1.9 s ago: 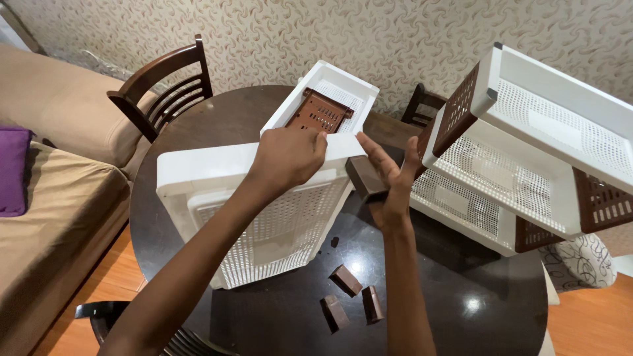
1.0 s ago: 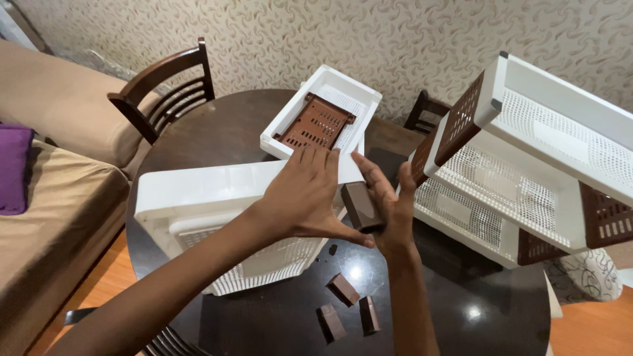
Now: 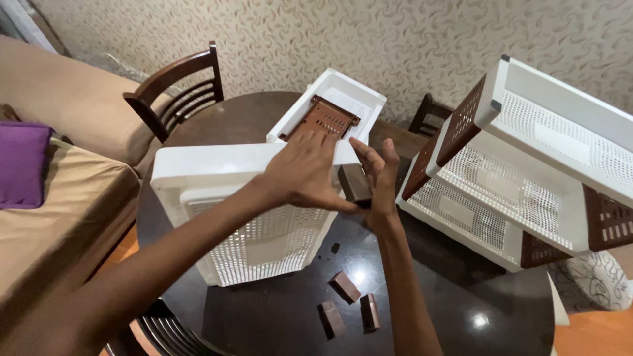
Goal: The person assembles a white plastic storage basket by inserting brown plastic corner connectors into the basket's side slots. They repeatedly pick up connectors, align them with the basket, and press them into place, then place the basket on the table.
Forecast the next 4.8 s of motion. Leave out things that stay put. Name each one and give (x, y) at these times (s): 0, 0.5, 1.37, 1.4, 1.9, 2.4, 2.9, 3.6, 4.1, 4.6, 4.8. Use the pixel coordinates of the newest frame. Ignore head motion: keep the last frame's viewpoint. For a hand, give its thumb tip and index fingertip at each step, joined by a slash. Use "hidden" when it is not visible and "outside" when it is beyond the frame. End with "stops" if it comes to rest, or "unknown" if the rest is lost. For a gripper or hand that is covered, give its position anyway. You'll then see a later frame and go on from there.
white perforated plastic basket: (255, 213) (251, 214) (258, 208) (255, 204) (255, 208) (274, 210) (281, 193) (287, 172) (284, 170) (284, 168) (280, 167)
brown plastic corner connector: (355, 184) (353, 186) (355, 179) (354, 175) (347, 176) (365, 163) (355, 121) (361, 113) (357, 110) (362, 115) (366, 115)
brown plastic corner connector: (331, 319) (331, 319) (331, 319) (331, 319) (331, 319) (331, 319) (331, 319) (328, 279) (318, 281) (283, 249) (262, 216)
left hand: (352, 215)/(328, 140) (355, 212)/(331, 141) (357, 203)/(337, 142) (356, 200)/(336, 141) (334, 207)/(333, 134) (273, 187)/(248, 151) (278, 151)/(242, 146) (273, 123)/(257, 124) (267, 119)/(255, 142) (271, 117)/(259, 133) (262, 113)/(263, 125)
right hand: (390, 144)/(351, 141) (388, 141)/(352, 143) (383, 137)/(352, 139) (381, 137)/(352, 139) (340, 177)/(348, 134) (350, 177)/(343, 134) (389, 189)/(390, 193) (322, 293)/(324, 279) (333, 289)/(315, 280) (312, 242)/(291, 251) (278, 220)/(276, 216)

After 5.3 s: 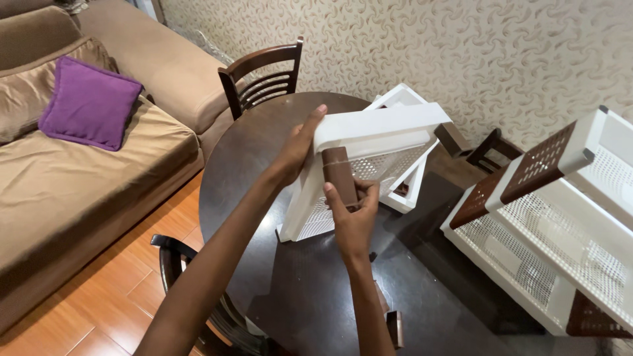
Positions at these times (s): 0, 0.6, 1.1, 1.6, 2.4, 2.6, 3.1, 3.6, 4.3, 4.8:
left hand: (322, 107)/(337, 133) (318, 108)/(346, 117) (316, 108)/(347, 115) (305, 120)/(309, 109) (362, 212)/(299, 130) (361, 213)/(304, 130) (352, 221)/(300, 124) (352, 225)/(316, 124) (355, 217)/(321, 128) (357, 209)/(315, 126)
right hand: (329, 185)/(350, 179) (323, 180)/(344, 178) (332, 164)/(346, 168) (351, 151)/(346, 163) (388, 129)/(339, 120) (385, 213)/(342, 124) (365, 223)/(347, 120) (368, 228)/(344, 129) (366, 224)/(343, 132) (362, 217)/(342, 129)

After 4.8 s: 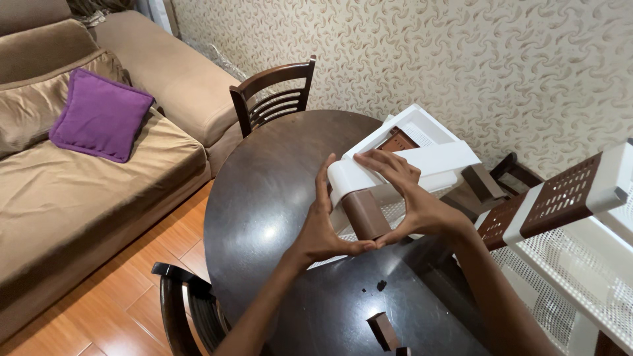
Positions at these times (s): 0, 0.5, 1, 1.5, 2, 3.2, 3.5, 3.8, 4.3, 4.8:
white perforated plastic basket: (388, 198) (384, 195) (390, 195) (400, 200) (393, 209) (346, 256) (366, 246) (376, 236) (368, 254) (371, 255)
brown plastic corner connector: (482, 183) (480, 180) (487, 188) (489, 191) (493, 198) (248, 153) (240, 201) (252, 276) (279, 303) (289, 319)
brown plastic corner connector: (366, 216) (362, 208) (360, 211) (358, 213) (362, 213) (238, 245) (287, 286) (308, 304) (362, 351) outside
left hand: (374, 248)/(330, 155) (373, 240)/(325, 159) (325, 189)/(333, 159) (337, 178)/(333, 163) (330, 216)/(332, 213) (262, 251)/(291, 242) (327, 266)/(332, 275) (343, 297)/(353, 306) (321, 275)/(326, 280) (424, 206)/(423, 192)
right hand: (379, 255)/(359, 160) (387, 251)/(353, 157) (317, 192)/(345, 151) (349, 176)/(370, 132) (464, 241)/(447, 227) (522, 344)/(483, 308) (544, 259)/(510, 253) (398, 165)/(418, 180) (315, 180)/(359, 185) (464, 208)/(449, 196)

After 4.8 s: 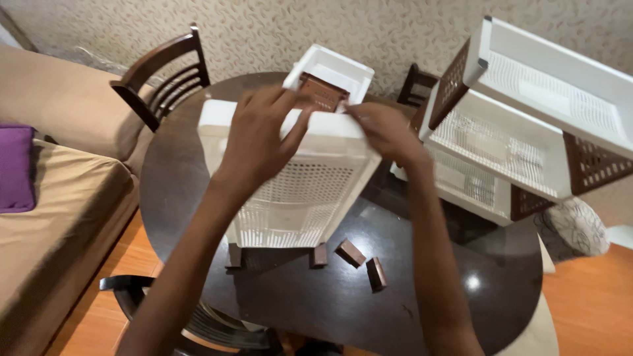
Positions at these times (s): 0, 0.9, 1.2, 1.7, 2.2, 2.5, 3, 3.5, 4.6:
brown plastic corner connector: (233, 256) (254, 247) (249, 250) (240, 251) (233, 254) (232, 256) (232, 255) (230, 257) (235, 248)
brown plastic corner connector: (318, 255) (336, 248) (333, 249) (324, 251) (318, 254) (317, 253) (317, 254) (316, 254) (318, 243)
brown plastic corner connector: (350, 253) (365, 233) (402, 220) (387, 218) (382, 179) (376, 169) (375, 164) (374, 160) (373, 170)
left hand: (305, 114)/(302, 103) (317, 99)/(289, 119) (312, 97)/(286, 116) (314, 102)/(290, 119) (312, 103)/(299, 109) (362, 108)/(339, 118) (360, 110)/(338, 124) (359, 112)/(339, 125) (358, 219)/(344, 119)
right hand: (348, 109)/(342, 107) (360, 237)/(368, 236) (400, 225)/(408, 210) (390, 221)/(384, 204) (371, 185)/(383, 174) (363, 171)/(379, 157) (360, 164)/(385, 152) (361, 159)/(374, 166) (429, 164)/(377, 138)

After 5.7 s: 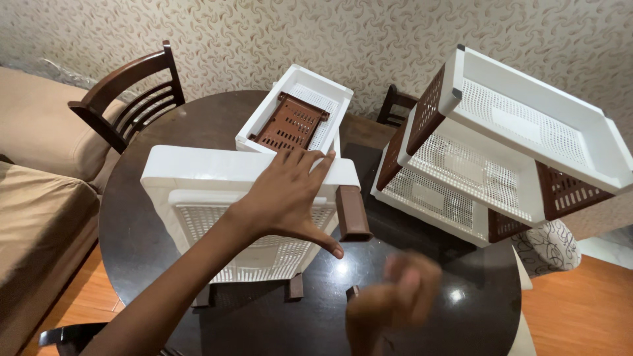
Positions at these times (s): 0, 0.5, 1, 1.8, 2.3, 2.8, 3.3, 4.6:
white perforated plastic basket: (252, 213) (254, 214) (255, 215) (255, 217) (259, 212) (259, 211) (257, 214) (269, 200)
brown plastic corner connector: (202, 297) (204, 297) (204, 298) (204, 300) (208, 298) (211, 295) (214, 293) (238, 311)
brown plastic corner connector: (295, 287) (294, 287) (295, 288) (296, 293) (299, 285) (304, 278) (304, 276) (301, 252)
brown plastic corner connector: (353, 214) (356, 217) (357, 216) (358, 213) (357, 211) (357, 209) (357, 199) (354, 134)
brown plastic corner connector: (352, 295) (352, 295) (352, 295) (352, 295) (352, 295) (352, 295) (352, 295) (334, 265)
left hand: (334, 265)/(325, 154) (350, 194)/(330, 151) (332, 176)/(332, 155) (346, 244)/(329, 153) (350, 249)/(330, 157) (352, 245)/(329, 157) (343, 218)/(322, 139) (224, 167)/(235, 156)
right hand: (420, 275)/(400, 263) (424, 266)/(419, 255) (410, 235)/(409, 238) (388, 229)/(383, 172) (370, 238)/(358, 171) (366, 235)/(356, 171) (370, 222)/(350, 160) (329, 274)/(336, 267)

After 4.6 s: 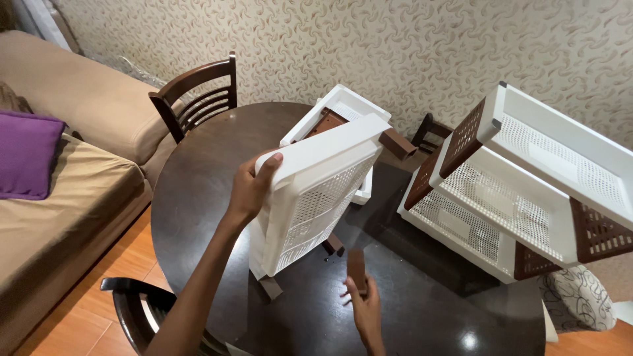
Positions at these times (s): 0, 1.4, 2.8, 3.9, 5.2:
brown plastic corner connector: (270, 288) (263, 285) (259, 281) (260, 280) (268, 278)
brown plastic corner connector: (356, 270) (346, 227) (298, 191) (302, 194) (307, 198)
left hand: (280, 156)/(287, 150) (271, 150)/(286, 160) (274, 149)/(289, 159) (303, 208)/(269, 155) (273, 152)/(287, 164)
right hand: (349, 280)/(355, 275) (328, 234)/(355, 221) (282, 196)/(307, 184) (325, 155)/(283, 144) (357, 173)/(339, 201)

